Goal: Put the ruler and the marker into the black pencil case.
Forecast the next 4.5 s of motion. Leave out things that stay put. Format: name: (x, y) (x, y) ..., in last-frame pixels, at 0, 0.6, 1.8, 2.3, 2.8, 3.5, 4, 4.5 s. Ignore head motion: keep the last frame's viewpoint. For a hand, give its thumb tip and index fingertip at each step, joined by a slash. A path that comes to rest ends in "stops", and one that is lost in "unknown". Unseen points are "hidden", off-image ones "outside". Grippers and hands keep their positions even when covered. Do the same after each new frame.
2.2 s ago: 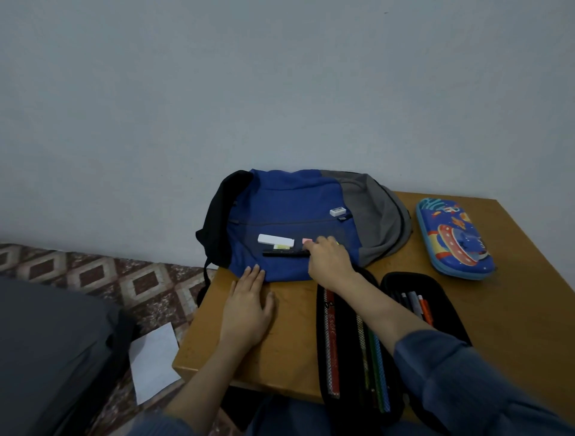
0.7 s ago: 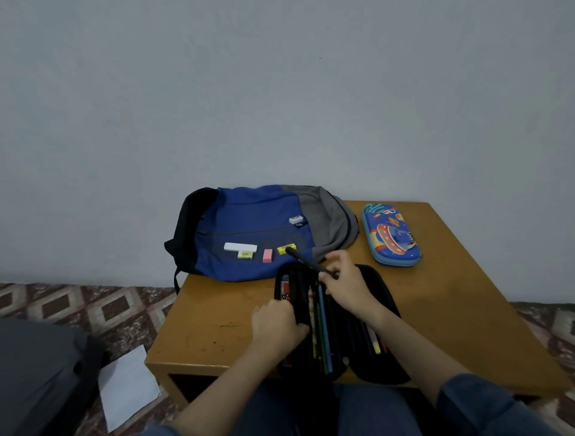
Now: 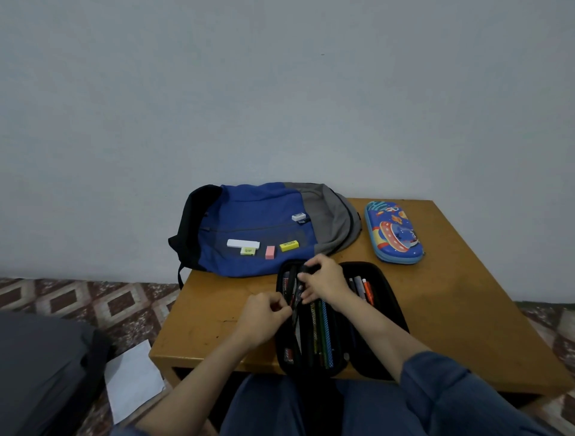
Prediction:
long white plastic stick: (243, 244) (243, 244) (243, 244) (243, 244) (243, 244) (243, 244) (246, 241) (272, 246)
left hand: (288, 306)/(290, 315) (298, 320)/(275, 298) (297, 317)/(280, 306) (296, 318)/(280, 304) (246, 269)/(240, 253) (231, 280)/(230, 260) (234, 278)/(229, 258) (236, 279)/(231, 261)
right hand: (301, 277)/(303, 265) (293, 312)/(291, 292) (298, 327)/(295, 285) (296, 327)/(296, 288) (296, 258)/(297, 252) (259, 241)/(262, 239) (258, 245)/(259, 239) (282, 241)/(279, 238)

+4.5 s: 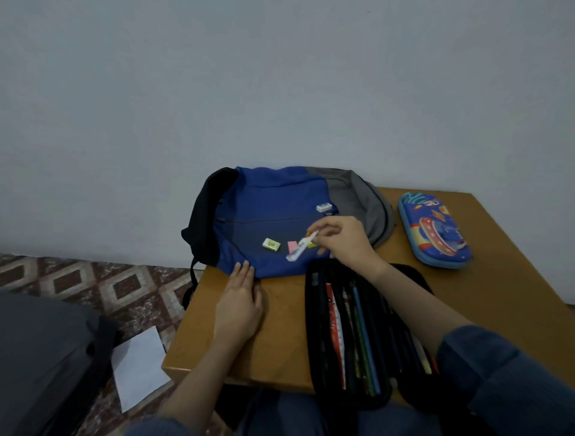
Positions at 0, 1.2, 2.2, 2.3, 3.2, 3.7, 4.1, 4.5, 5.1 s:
pink eraser: (293, 246) (293, 246) (293, 246) (293, 246) (332, 261) (334, 302) (333, 317) (335, 321) (335, 321)
left hand: (258, 280)/(251, 258) (327, 322)/(320, 333) (273, 285)/(262, 260) (273, 285)/(262, 260) (288, 284)/(287, 282) (323, 309)/(316, 320) (319, 312)/(312, 321) (306, 282)/(306, 288) (290, 273)/(284, 249)
right hand: (313, 239)/(310, 235) (333, 331)/(332, 321) (323, 247)/(320, 252) (312, 244)/(315, 252) (339, 255)/(335, 247) (336, 289)/(336, 284) (328, 300)/(328, 299) (329, 289)/(330, 291) (324, 218)/(320, 204)

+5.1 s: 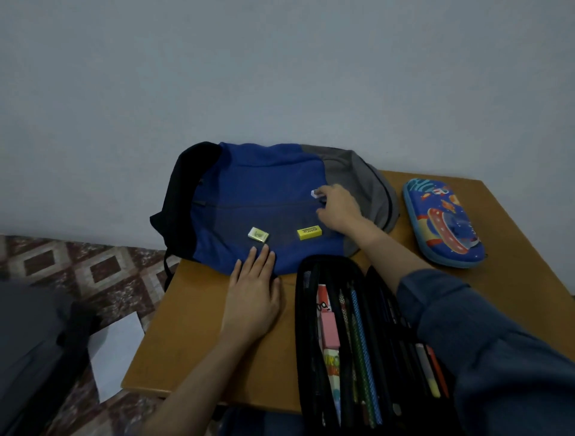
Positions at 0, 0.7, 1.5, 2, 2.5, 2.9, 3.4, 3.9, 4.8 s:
white eraser with barcode label: (317, 193) (323, 203) (322, 295) (325, 305) stops
bright yellow eraser: (309, 233) (309, 233) (309, 233) (309, 233) (310, 233) (320, 232) (331, 277) (328, 282) (323, 282)
left hand: (279, 273)/(272, 242) (278, 271)/(272, 243) (324, 310)/(306, 318) (311, 299)/(315, 292) (298, 299)/(309, 294) (301, 301)/(311, 296) (310, 300)/(308, 307) (312, 303)/(313, 311) (318, 303)/(311, 265)
right hand: (319, 206)/(316, 190) (316, 206)/(318, 197) (324, 284)/(324, 281) (319, 292)/(322, 288) (322, 235)/(310, 216) (322, 235)/(323, 224) (332, 279)/(341, 274) (329, 285)/(335, 280) (329, 321)/(339, 319)

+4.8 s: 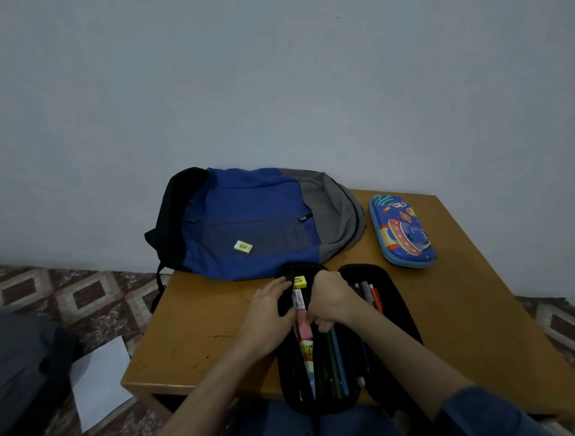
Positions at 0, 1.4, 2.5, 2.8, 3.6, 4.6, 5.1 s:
small pale yellow eraser: (243, 246) (243, 246) (243, 246) (243, 246) (278, 262) (306, 350) (309, 350)
left hand: (296, 300)/(290, 269) (294, 287)/(305, 273) (233, 281)/(227, 255) (217, 293)/(221, 261) (221, 291)/(221, 265) (224, 307)/(224, 282) (294, 342)/(286, 300)
right hand: (307, 317)/(315, 314) (298, 281)/(315, 282) (295, 259)/(291, 268) (260, 240)/(256, 244) (278, 262)/(278, 260) (304, 343)/(306, 348) (315, 342)/(311, 330)

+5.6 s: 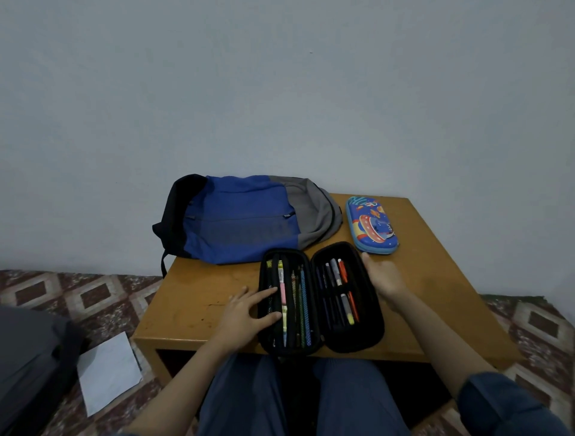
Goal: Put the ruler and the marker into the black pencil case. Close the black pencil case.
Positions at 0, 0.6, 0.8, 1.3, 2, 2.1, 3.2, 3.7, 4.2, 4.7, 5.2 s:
black pencil case with space print: (321, 299) (291, 299) (297, 292) (329, 233) (384, 244) (377, 248) (353, 327) (353, 248) (341, 271) (344, 250) (354, 255)
left hand: (280, 312)/(276, 282) (286, 299)/(275, 300) (290, 292)/(283, 283) (310, 272)/(301, 271) (259, 241)/(260, 242) (304, 260)/(299, 254) (285, 246)/(284, 252) (294, 256)/(293, 263) (278, 255)/(281, 258) (327, 284)/(321, 258) (334, 270)/(342, 278)
right hand: (362, 251)/(361, 277) (302, 299)/(316, 270) (309, 283)/(310, 281) (329, 236)/(333, 233) (382, 240)/(386, 246) (371, 244)/(378, 249) (371, 306)/(335, 302) (414, 252)/(368, 258) (354, 266)/(353, 259) (355, 249)/(357, 252) (354, 279)/(379, 270)

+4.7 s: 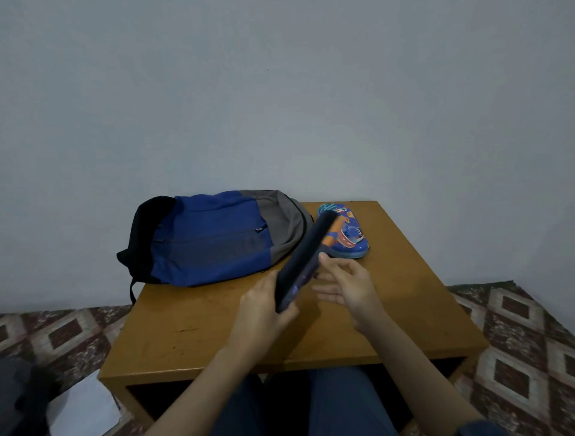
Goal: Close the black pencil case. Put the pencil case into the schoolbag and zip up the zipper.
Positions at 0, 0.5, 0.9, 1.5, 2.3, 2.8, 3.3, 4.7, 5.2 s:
black pencil case with space print: (309, 260) (321, 263) (396, 242) (389, 227) stops
blue and grey schoolbag: (216, 237) (216, 237) (216, 237) (216, 237) (211, 243) (205, 269) (256, 280) (227, 258) (227, 272)
left hand: (296, 296)/(288, 270) (303, 281)/(312, 288) (290, 265)/(274, 240) (283, 267)/(272, 250) (251, 260)/(256, 262) (247, 266)/(254, 273) (311, 252)/(322, 261) (256, 287)/(267, 272) (297, 264)/(282, 290)
right hand: (320, 258)/(324, 260) (323, 287)/(347, 276) (416, 256)/(421, 260) (407, 230)/(410, 235) (362, 249)/(361, 246) (246, 293)/(249, 304) (314, 267)/(318, 288) (344, 240)/(350, 259) (354, 226)/(360, 242)

